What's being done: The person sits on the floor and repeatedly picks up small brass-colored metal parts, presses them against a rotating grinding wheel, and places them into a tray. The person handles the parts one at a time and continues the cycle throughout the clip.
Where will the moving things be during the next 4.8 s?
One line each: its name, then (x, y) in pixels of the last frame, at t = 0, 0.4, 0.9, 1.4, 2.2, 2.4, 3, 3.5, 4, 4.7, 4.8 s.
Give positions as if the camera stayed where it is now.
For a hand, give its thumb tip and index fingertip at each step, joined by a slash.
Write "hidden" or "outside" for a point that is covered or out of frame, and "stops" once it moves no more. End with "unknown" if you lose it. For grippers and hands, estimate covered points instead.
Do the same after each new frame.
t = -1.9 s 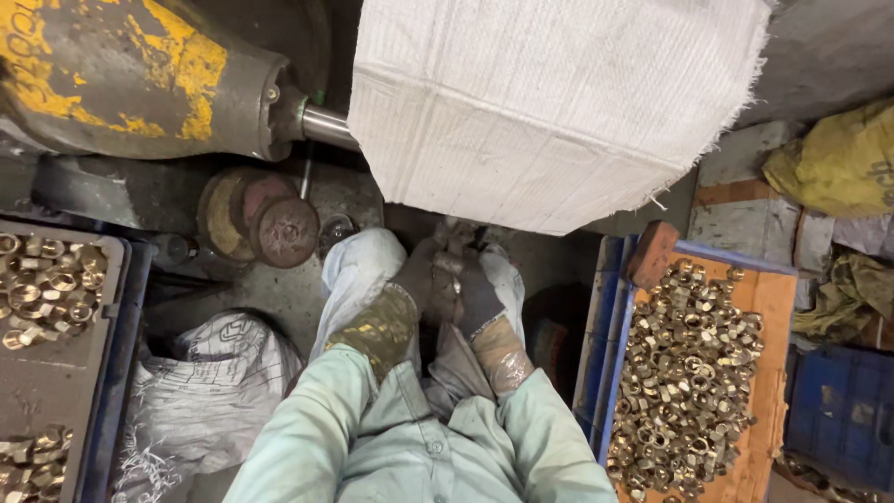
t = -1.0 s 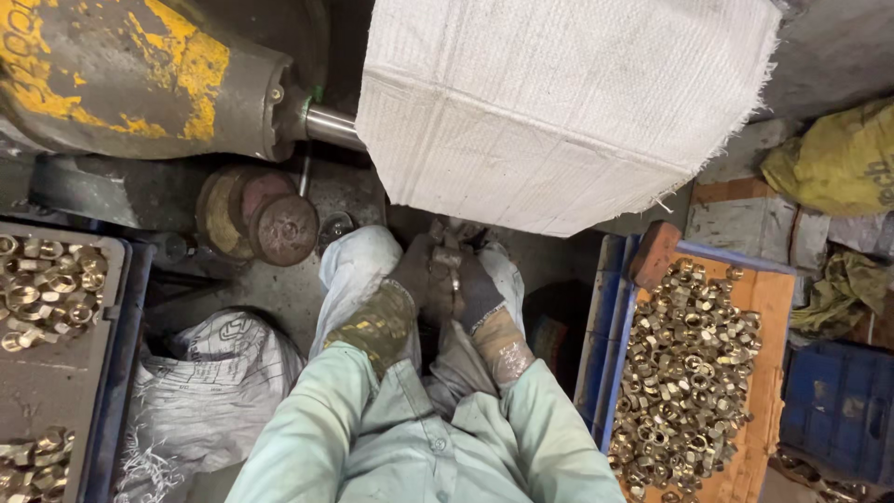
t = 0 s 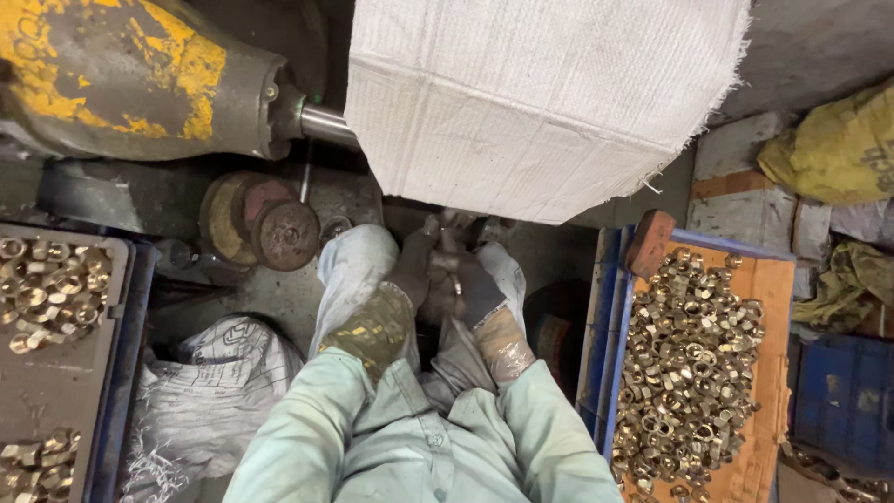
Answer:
metal holding rod: (451, 263) (450, 254) (374, 354) (302, 374) (310, 404) (299, 396) (354, 388) (387, 428) (381, 418) (403, 335) (397, 330)
brass hex nut: hidden hidden (347, 327) outside hidden hidden hidden hidden hidden hidden hidden
brass hex nut: hidden hidden hidden hidden (136, 425) (181, 412) (316, 374) (397, 391) (382, 376) (404, 294) (397, 289)
reddish-brown polishing compound bar: (648, 243) (648, 243) (648, 243) (648, 243) (648, 243) (648, 243) (648, 243) (648, 243) (638, 231) (448, 280) (440, 276)
left hand: (442, 234)/(451, 243) (444, 254)/(447, 252) (319, 331)/(336, 288) outside (171, 404)/(161, 377) (238, 362)/(262, 332) (300, 392)/(305, 328) (390, 386)/(415, 368) (376, 352)/(405, 336) (400, 277)/(417, 258) (393, 275)/(407, 255)
right hand: (434, 256)/(431, 246) (443, 249)/(438, 246) (381, 395)/(347, 344) (297, 399)/(295, 385) (316, 449)/(301, 419) (304, 441)/(294, 416) (332, 419)/(333, 397) (525, 370)/(532, 338) (615, 232)/(652, 239) (438, 276)/(435, 264) (430, 268)/(419, 265)

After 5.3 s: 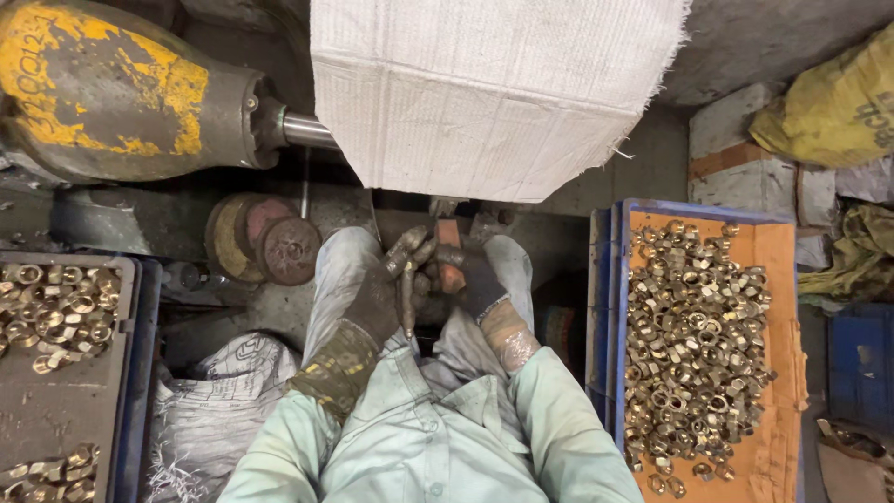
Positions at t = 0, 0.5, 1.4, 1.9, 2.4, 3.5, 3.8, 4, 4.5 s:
metal holding rod: (408, 299) (409, 304) (450, 316) (448, 267) (445, 252) (443, 270) (441, 252) (440, 245) (443, 242)
brass hex nut: (408, 265) (414, 273) (446, 275) hidden hidden (433, 234) (433, 222) (435, 215) (438, 212)
reddish-brown polishing compound bar: (448, 253) (621, 220) (641, 219) stops
left hand: (407, 244)/(422, 235) (404, 258)/(426, 245) (414, 258)/(449, 236) (425, 228)/(442, 234) (429, 220)/(441, 229) (423, 230)/(433, 229) (424, 220)/(439, 224) (424, 221)/(439, 228) (439, 243)/(446, 230)
right hand: (444, 249)/(431, 248) (589, 226)/(626, 217) (434, 343)/(426, 350) (426, 252)/(425, 250) (434, 241)/(438, 245) (428, 260)/(424, 257) (424, 245)/(418, 237) (425, 241)/(419, 224) (424, 234)/(421, 236)

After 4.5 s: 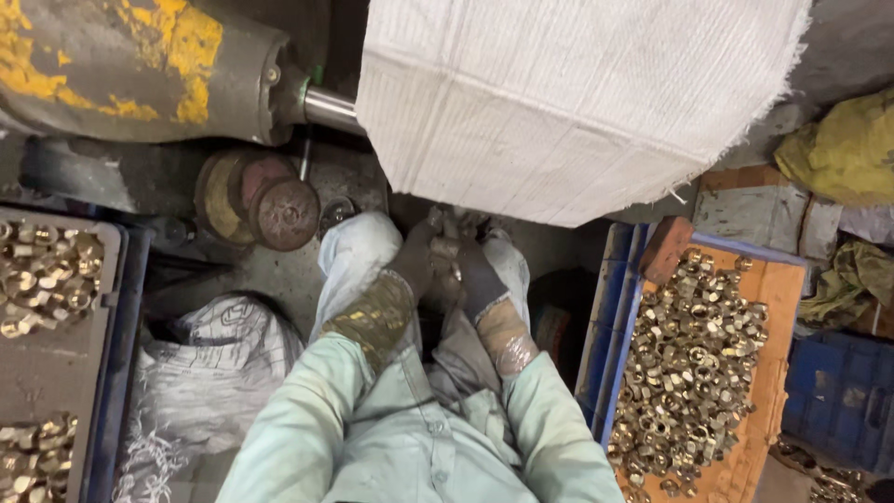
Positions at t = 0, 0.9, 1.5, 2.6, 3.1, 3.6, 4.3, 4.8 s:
left hand: (447, 245)/(455, 231) (434, 220)/(452, 236) (446, 227)/(464, 239) (438, 220)/(447, 230) (443, 229)/(449, 249) (437, 212)/(448, 231) (437, 218)/(446, 230) (445, 220)/(442, 244)
right hand: (434, 239)/(429, 239) (432, 240)/(428, 243) (449, 245)/(450, 249) (429, 249)/(425, 243) (449, 246)/(454, 256) (446, 239)/(445, 233) (435, 246)/(428, 246) (457, 241)/(451, 241)

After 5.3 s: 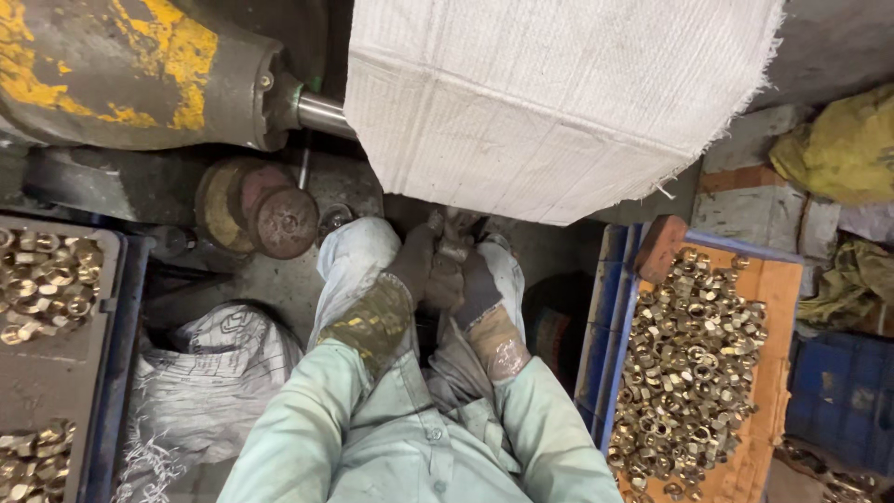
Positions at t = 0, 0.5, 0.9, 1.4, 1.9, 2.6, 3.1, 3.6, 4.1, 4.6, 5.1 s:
metal holding rod: (453, 249) (453, 251) (456, 262) (456, 291) (437, 372) (426, 372) (436, 331) (457, 257) (455, 264) (458, 251) (440, 343)
brass hex nut: (453, 215) (453, 216) (455, 220) (452, 260) (432, 341) (419, 338) (434, 289) (455, 223) (451, 230) (455, 214) (437, 308)
left hand: (437, 219)/(442, 240) (446, 222)/(447, 255) (441, 229)/(454, 241) (447, 251)/(456, 273) (419, 340)/(449, 318) (404, 341)/(431, 319) (417, 290)/(444, 286) (439, 225)/(458, 238) (434, 230)/(450, 238) (440, 231)/(456, 236) (423, 309)/(455, 297)
right hand: (456, 244)/(444, 245) (452, 246)/(448, 255) (455, 259)/(451, 265) (455, 287)/(442, 262) (418, 409)/(405, 376) (410, 413)/(398, 380) (424, 361)/(416, 337) (473, 250)/(464, 241) (442, 268)/(436, 252) (442, 257)/(444, 257) (411, 385)/(414, 330)

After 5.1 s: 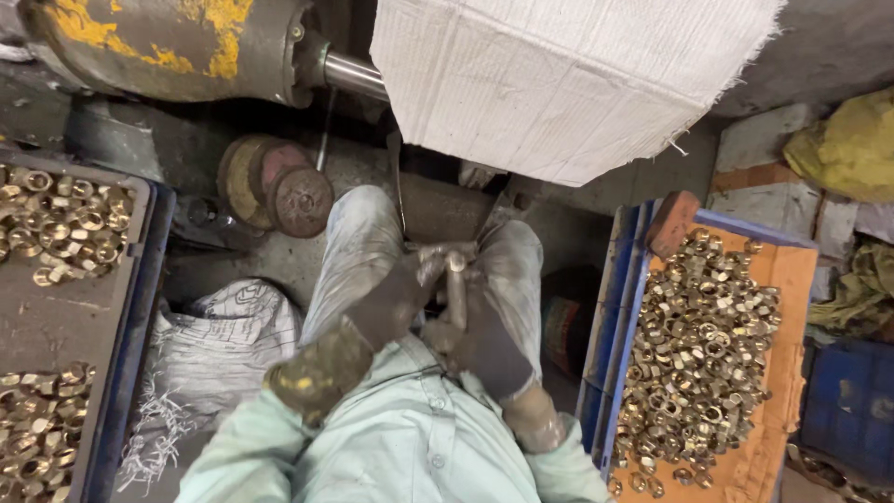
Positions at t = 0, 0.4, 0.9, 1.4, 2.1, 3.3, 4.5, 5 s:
metal holding rod: (457, 296) (444, 326) (441, 332) (439, 335) (454, 293) (405, 321) (284, 342) (247, 360)
brass hex nut: (455, 261) (443, 295) (440, 298) (435, 302) (454, 252) (392, 291) (253, 322) (210, 348)
left hand: (442, 259)/(473, 253) (428, 288)/(460, 279) (424, 296)/(455, 284) (418, 292)/(455, 284) (439, 251)/(470, 250) (374, 290)/(407, 270) (253, 338)/(245, 295) (220, 358)/(196, 314)
right hand: (429, 333)/(432, 285) (415, 361)/(446, 281) (414, 365)/(444, 284) (412, 376)/(440, 299) (436, 316)/(442, 294) (395, 368)/(399, 312) (295, 387)/(272, 336) (268, 395)/(237, 360)

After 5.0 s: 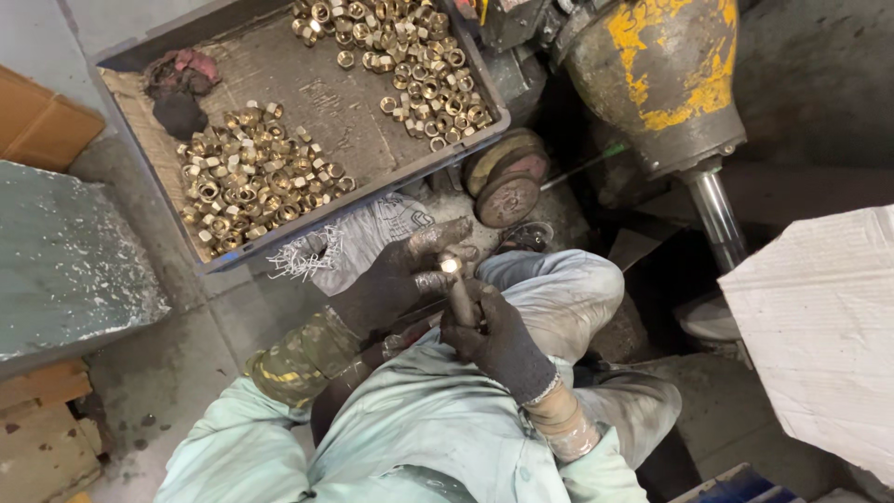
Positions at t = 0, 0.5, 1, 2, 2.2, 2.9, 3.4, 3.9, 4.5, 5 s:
metal holding rod: (460, 299) (456, 291) (463, 283) (474, 297) (474, 294) (478, 296) (477, 292) stops
brass hex nut: hidden hidden hidden hidden hidden hidden hidden hidden (353, 114) (376, 158)
left hand: (448, 279)/(461, 232) (442, 266)/(453, 226) (229, 157)/(215, 158) (421, 136)/(411, 77) (419, 137)/(397, 115) (403, 153)/(401, 143) (407, 145)/(404, 121) (409, 142)/(403, 121) (358, 92)/(367, 72) (373, 122)/(382, 128)
right hand: (449, 337)/(451, 289) (443, 321)/(442, 292) (469, 300)/(455, 288) (475, 311)/(459, 281) (476, 310)/(470, 300) (481, 313)/(486, 314) (480, 310)/(472, 301) (480, 312)/(479, 313) (483, 306)/(488, 313) (483, 301)/(468, 270)

